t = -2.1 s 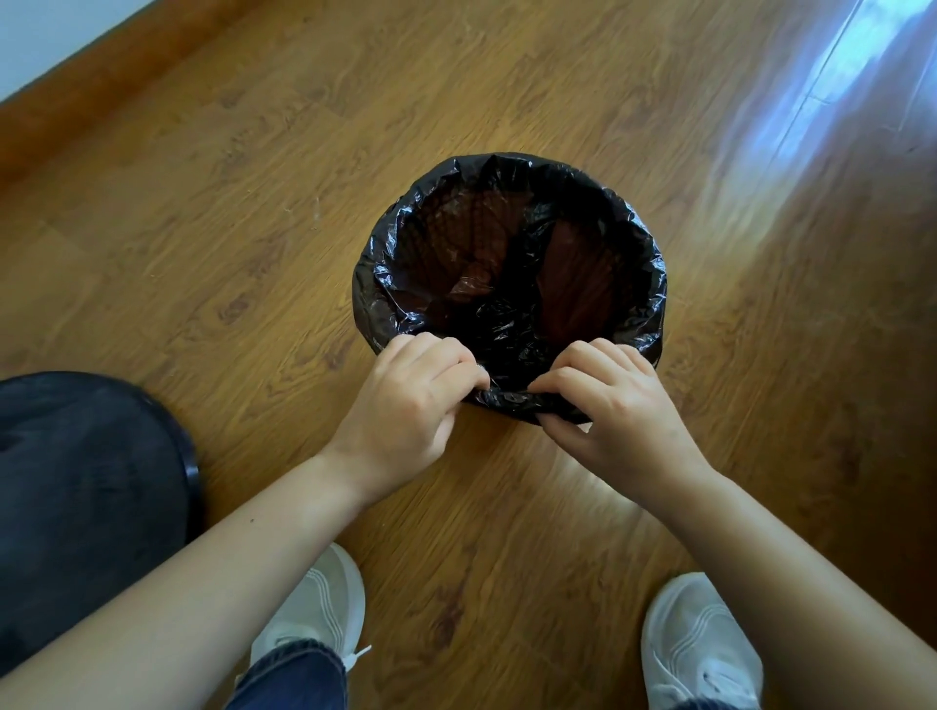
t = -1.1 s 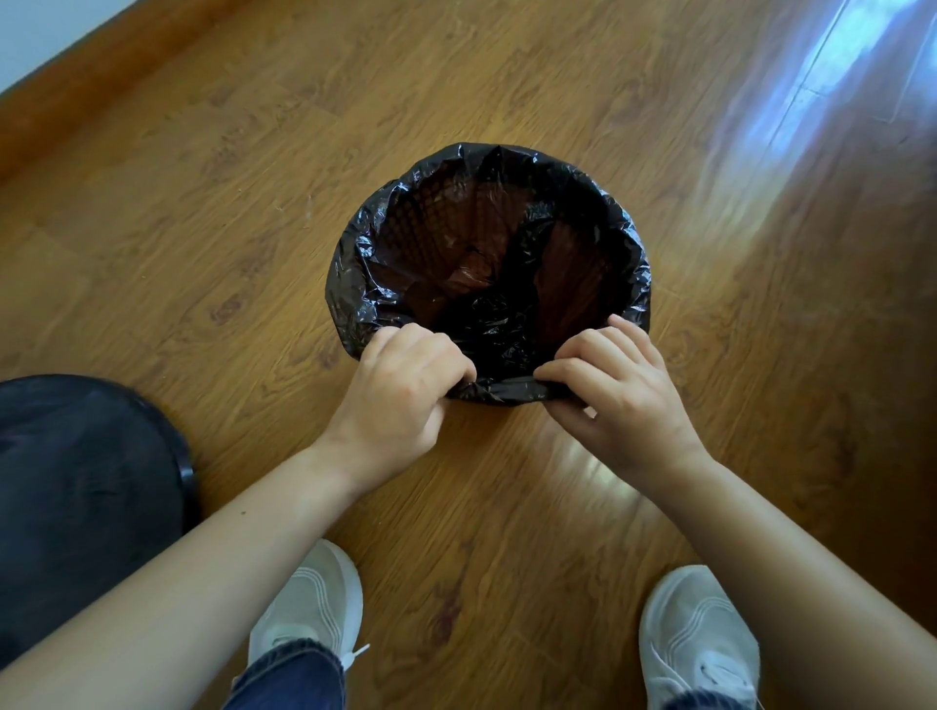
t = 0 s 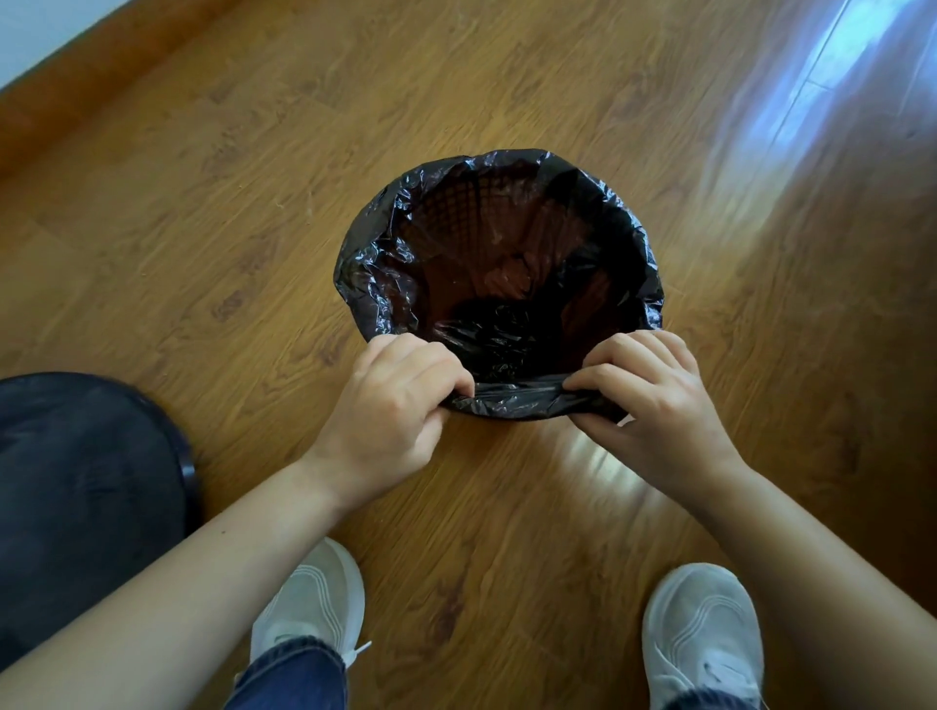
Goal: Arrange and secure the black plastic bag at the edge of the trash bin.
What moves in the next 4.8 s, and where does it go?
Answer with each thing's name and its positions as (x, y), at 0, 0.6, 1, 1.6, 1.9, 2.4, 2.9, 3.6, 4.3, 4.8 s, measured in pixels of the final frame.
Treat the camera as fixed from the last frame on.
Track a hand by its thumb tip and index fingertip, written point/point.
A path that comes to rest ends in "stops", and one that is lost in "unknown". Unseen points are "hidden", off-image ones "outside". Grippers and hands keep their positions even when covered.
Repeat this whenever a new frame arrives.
left hand: (430, 405)/(461, 394) (459, 411)/(485, 399) (424, 395)/(456, 388) (468, 408)/(488, 402) (433, 404)/(467, 396) (516, 419)/(507, 375) (451, 408)/(475, 394) (462, 411)/(477, 396) (485, 424)/(485, 378) (428, 410)/(462, 394)
right hand: (570, 384)/(575, 378) (519, 418)/(539, 392) (561, 392)/(559, 386) (525, 406)/(546, 392) (551, 400)/(557, 392) (535, 389)/(557, 397) (535, 405)/(543, 392) (515, 407)/(534, 391) (546, 396)/(555, 395) (553, 389)/(559, 374)

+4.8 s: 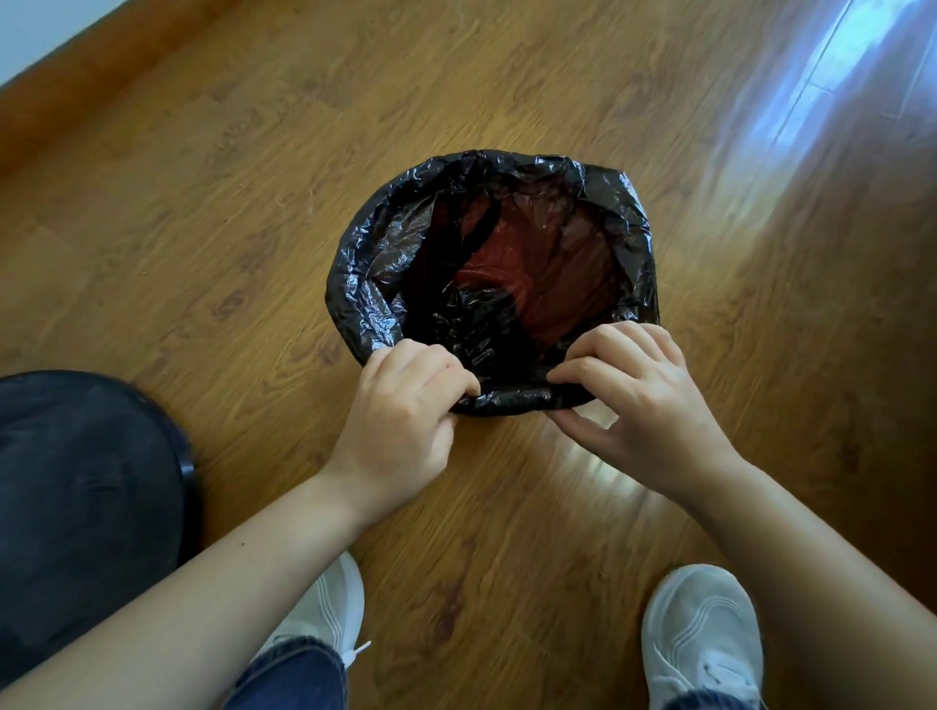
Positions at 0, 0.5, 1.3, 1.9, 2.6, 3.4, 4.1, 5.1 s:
left hand: (428, 410)/(462, 394) (459, 412)/(480, 394) (483, 403)/(497, 383) (459, 406)/(470, 358) (441, 396)/(478, 395) (496, 410)/(494, 398) (416, 383)/(441, 375) (449, 400)/(466, 389)
right hand: (554, 389)/(560, 374) (508, 399)/(526, 385) (516, 389)/(532, 379) (541, 384)/(545, 374) (550, 391)/(550, 379) (526, 402)/(538, 390) (551, 386)/(551, 377) (542, 393)/(552, 383)

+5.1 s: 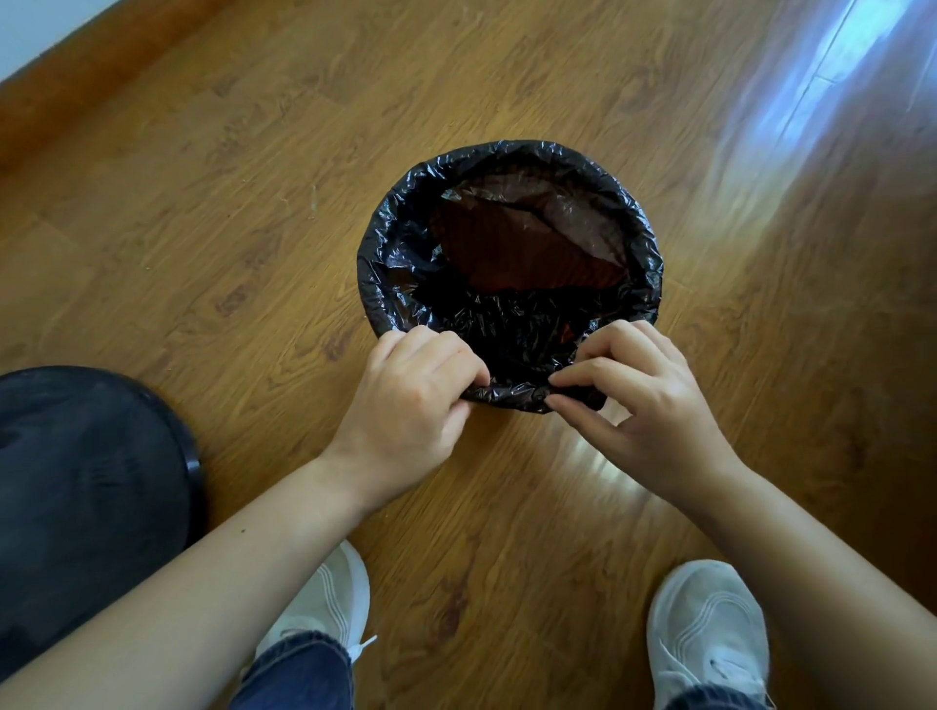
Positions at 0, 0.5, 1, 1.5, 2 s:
black plastic trash bag: (509, 274) (508, 274) (518, 276) (524, 267) (593, 214)
left hand: (455, 395)/(472, 385) (444, 394)/(465, 383) (429, 384)/(448, 375) (480, 373)/(485, 369) (521, 308)/(537, 309)
right hand: (550, 388)/(559, 378) (559, 373)/(547, 369) (537, 404)/(538, 380) (562, 375)/(552, 370) (616, 319)/(607, 309)

